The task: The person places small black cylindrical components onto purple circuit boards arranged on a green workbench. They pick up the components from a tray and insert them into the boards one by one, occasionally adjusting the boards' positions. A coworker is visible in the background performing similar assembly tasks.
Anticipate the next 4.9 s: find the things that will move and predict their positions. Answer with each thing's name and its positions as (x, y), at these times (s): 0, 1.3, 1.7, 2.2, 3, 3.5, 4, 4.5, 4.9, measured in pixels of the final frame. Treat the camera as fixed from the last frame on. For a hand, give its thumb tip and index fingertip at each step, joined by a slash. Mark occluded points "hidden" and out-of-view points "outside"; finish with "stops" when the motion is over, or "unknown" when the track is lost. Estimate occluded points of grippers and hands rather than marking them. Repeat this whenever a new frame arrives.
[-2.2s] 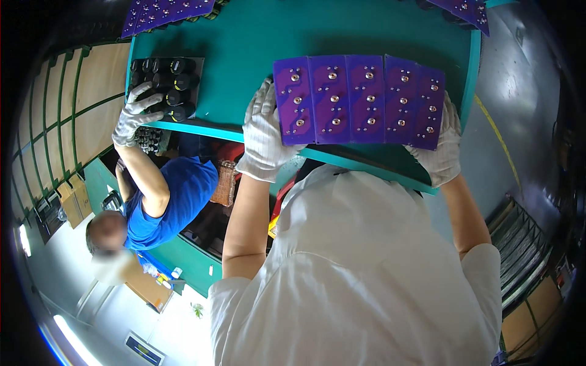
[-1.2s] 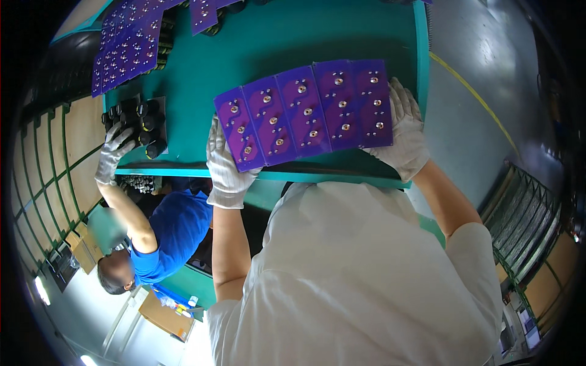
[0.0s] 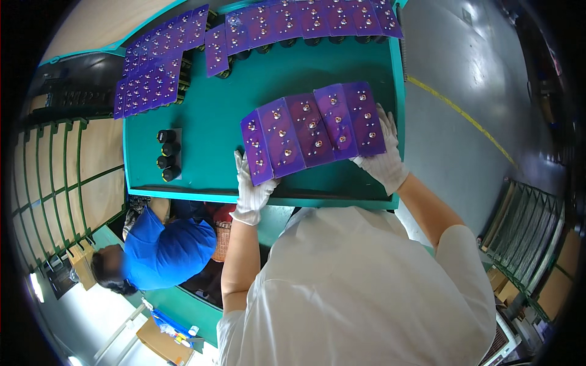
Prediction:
bunch of five purple circuit boards: (311, 130) (293, 128) (235, 135) (213, 166) (222, 148) (206, 165) (217, 162) (219, 157) (195, 157)
left hand: (236, 156)/(259, 144) (274, 187)/(272, 159) (281, 165)/(299, 141) (266, 156)/(292, 133) (335, 164)/(340, 167) (308, 174)/(305, 167) (300, 168)/(296, 170) (304, 177)/(299, 176) (267, 171)/(265, 175)
right hand: (343, 148)/(358, 113) (336, 120)/(326, 107) (243, 109)/(251, 74) (201, 148)/(203, 132) (293, 119)/(313, 83) (270, 138)/(289, 100) (291, 126)/(299, 98) (292, 123)/(294, 98) (262, 125)/(271, 93)

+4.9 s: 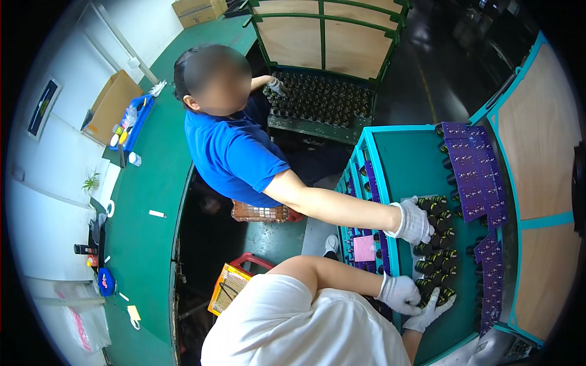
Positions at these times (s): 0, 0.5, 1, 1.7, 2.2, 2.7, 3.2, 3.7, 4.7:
bunch of five purple circuit boards: (437, 265) (431, 220) (431, 209) (425, 214) stops
bunch of four purple circuit boards: (491, 304) (491, 304) (491, 304) (491, 304) (491, 304) (491, 304) (491, 304) (489, 307) (466, 327)
left hand: (416, 311)/(405, 304) (418, 298)/(402, 293) (427, 286)/(410, 294) (426, 287)/(412, 288) (420, 286)/(410, 283) (417, 285)/(421, 276) (427, 299)/(425, 293) (468, 296)/(473, 280) (453, 307)/(453, 297)
right hand: (437, 292)/(453, 290) (440, 241)/(456, 244) (444, 249)/(455, 241) (427, 283)/(432, 273) (412, 318)/(422, 312) (393, 347)/(407, 347) (439, 351)/(449, 354) (470, 311)/(481, 318) (446, 336)/(465, 335)

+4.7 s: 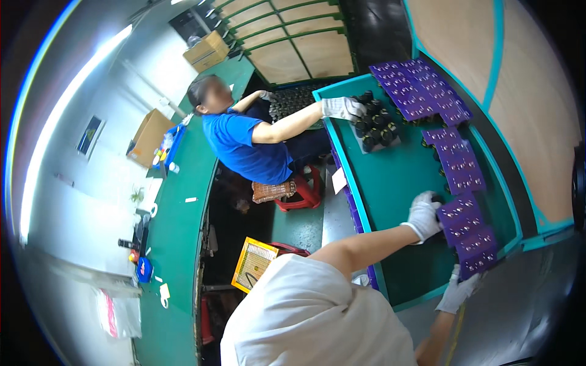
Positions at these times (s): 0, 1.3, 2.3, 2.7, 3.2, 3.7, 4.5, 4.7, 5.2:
bunch of four purple circuit boards: (468, 234) (415, 255) (382, 190) (385, 200) (392, 222) (395, 229) (396, 201) (397, 194) (384, 184)
left hand: (445, 218)/(441, 206) (387, 239)/(405, 217) (355, 167)/(383, 164) (357, 172)/(380, 167) (354, 197)/(376, 191) (355, 211)/(375, 203) (371, 200)/(381, 192) (371, 193)/(382, 188) (361, 177)/(376, 173)
right hand: (458, 264)/(484, 259) (417, 290)/(434, 269) (384, 236)/(403, 222) (389, 240)/(411, 225) (399, 256)/(421, 239) (390, 265)/(417, 246) (385, 231)/(420, 214) (377, 218)/(415, 201) (413, 194)/(407, 175)

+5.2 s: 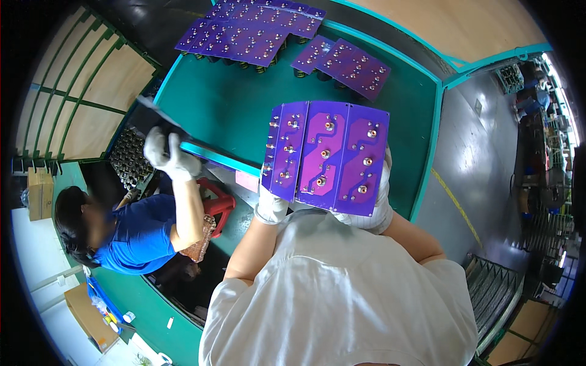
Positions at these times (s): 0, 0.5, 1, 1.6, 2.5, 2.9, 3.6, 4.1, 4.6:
bunch of four purple circuit boards: (325, 156) (293, 148) (218, 111) (190, 95) (181, 101) stops
single purple circuit board: (312, 55) (312, 55) (312, 55) (312, 55) (317, 57) (317, 71) (334, 135) (306, 128) (308, 130)
single purple circuit board: (337, 60) (337, 60) (337, 60) (337, 60) (338, 61) (338, 74) (367, 144) (366, 144) (375, 146)
pair of purple circuit boards: (365, 75) (365, 75) (365, 75) (365, 75) (366, 73) (373, 79) (412, 137) (403, 135) (403, 116)
left hand: (280, 165)/(286, 145) (257, 164)/(265, 145) (237, 135)/(257, 123) (216, 122)/(223, 108) (312, 78)/(303, 63) (316, 95)/(312, 77) (319, 158)/(326, 135) (299, 153)/(303, 129) (298, 154)/(304, 130)
right hand: (378, 149)/(343, 128) (307, 162)/(322, 122) (210, 106)/(225, 62) (178, 116)/(177, 110) (350, 99)/(381, 91) (354, 105)/(375, 92) (351, 179)/(364, 169) (353, 165)/(367, 171) (386, 161)/(381, 162)

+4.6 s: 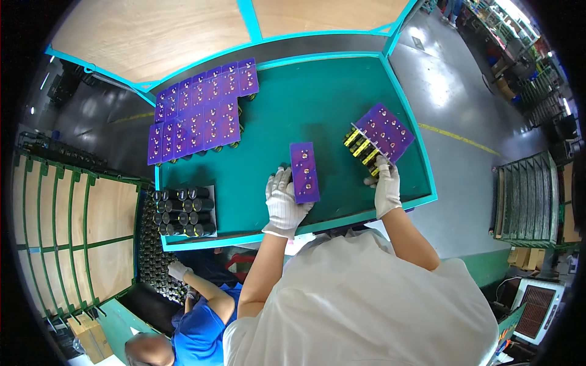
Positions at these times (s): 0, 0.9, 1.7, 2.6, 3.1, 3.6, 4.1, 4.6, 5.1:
single purple circuit board: (305, 172) (301, 172) (297, 178) (293, 173) (293, 169) (285, 167) (312, 188) (320, 191) (327, 189)
single purple circuit board: (366, 151) (354, 161) (315, 162) (314, 161) (309, 153) (305, 153) (340, 173) (348, 176) (353, 171)
pair of purple circuit boards: (387, 131) (387, 131) (387, 131) (370, 132) (367, 151) (354, 148) (386, 183) (394, 174) (409, 175)
left hand: (309, 196)/(302, 174) (307, 195)/(301, 175) (309, 199)/(298, 176) (290, 205)/(283, 183) (312, 191)/(292, 168) (298, 181)/(288, 160) (330, 205)/(304, 174) (342, 216)/(322, 182) (345, 216)/(323, 179)
right hand: (382, 156)/(378, 158) (375, 157)/(362, 160) (322, 155)/(318, 142) (372, 159)/(381, 121) (357, 170)/(361, 134) (338, 158)/(339, 126) (351, 187)/(342, 175) (362, 168)/(341, 169) (358, 172)/(342, 167)

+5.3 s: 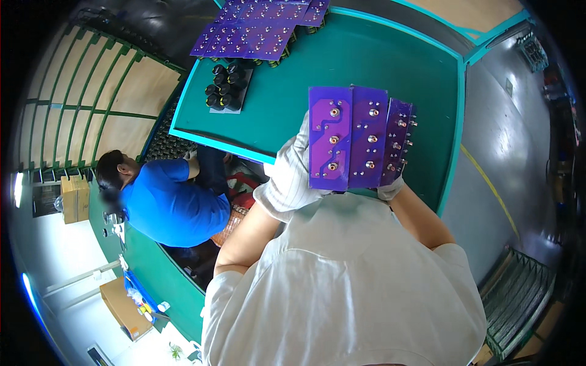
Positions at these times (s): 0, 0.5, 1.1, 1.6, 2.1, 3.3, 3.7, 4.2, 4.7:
single purple circuit board: (330, 138) (330, 144) (333, 126) (326, 107) stops
single purple circuit board: (369, 137) (366, 138) (351, 119) stops
pair of purple circuit boards: (399, 142) (396, 140) (387, 127) stops
left hand: (337, 175)/(328, 125) (334, 172)/(325, 130) (337, 155)/(328, 123) (288, 142)/(291, 134) (330, 140)/(327, 140) (322, 129)/(318, 115) (325, 129)/(324, 121) (323, 125)/(326, 123) (323, 125)/(326, 124)
right hand: (372, 150)/(362, 134) (363, 159)/(359, 138) (374, 155)/(388, 128) (378, 156)/(399, 123) stops

